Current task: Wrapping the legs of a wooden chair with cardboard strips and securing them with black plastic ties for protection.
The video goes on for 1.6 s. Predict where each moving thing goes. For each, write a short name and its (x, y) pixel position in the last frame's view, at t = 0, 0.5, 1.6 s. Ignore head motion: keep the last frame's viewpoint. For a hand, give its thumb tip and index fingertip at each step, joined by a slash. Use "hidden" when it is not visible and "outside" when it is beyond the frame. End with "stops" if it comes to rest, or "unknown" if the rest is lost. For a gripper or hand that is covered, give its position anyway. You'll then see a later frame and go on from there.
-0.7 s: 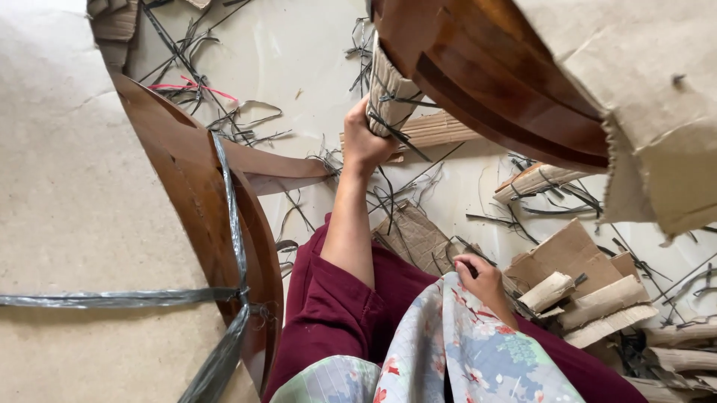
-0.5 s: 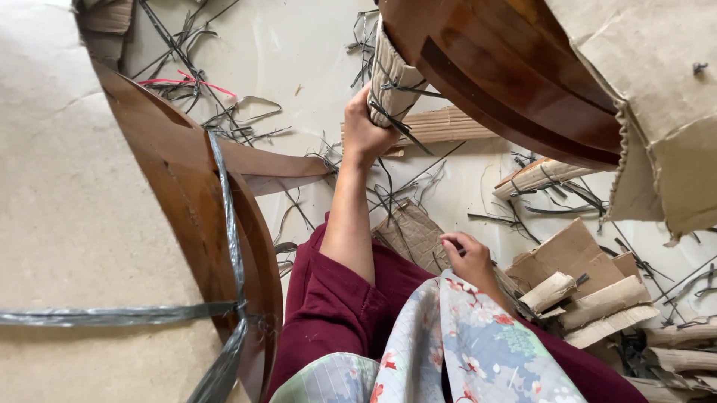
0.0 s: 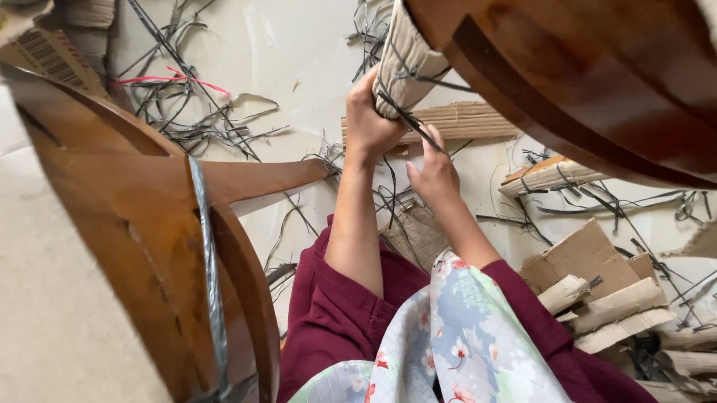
corrugated cardboard strip: (435, 123) (427, 190) (437, 203)
left hand: (409, 105)/(405, 67) (405, 93)/(398, 49) (371, 145)/(352, 132)
right hand: (409, 167)/(424, 128) (421, 223)/(441, 213) (395, 202)/(404, 181)

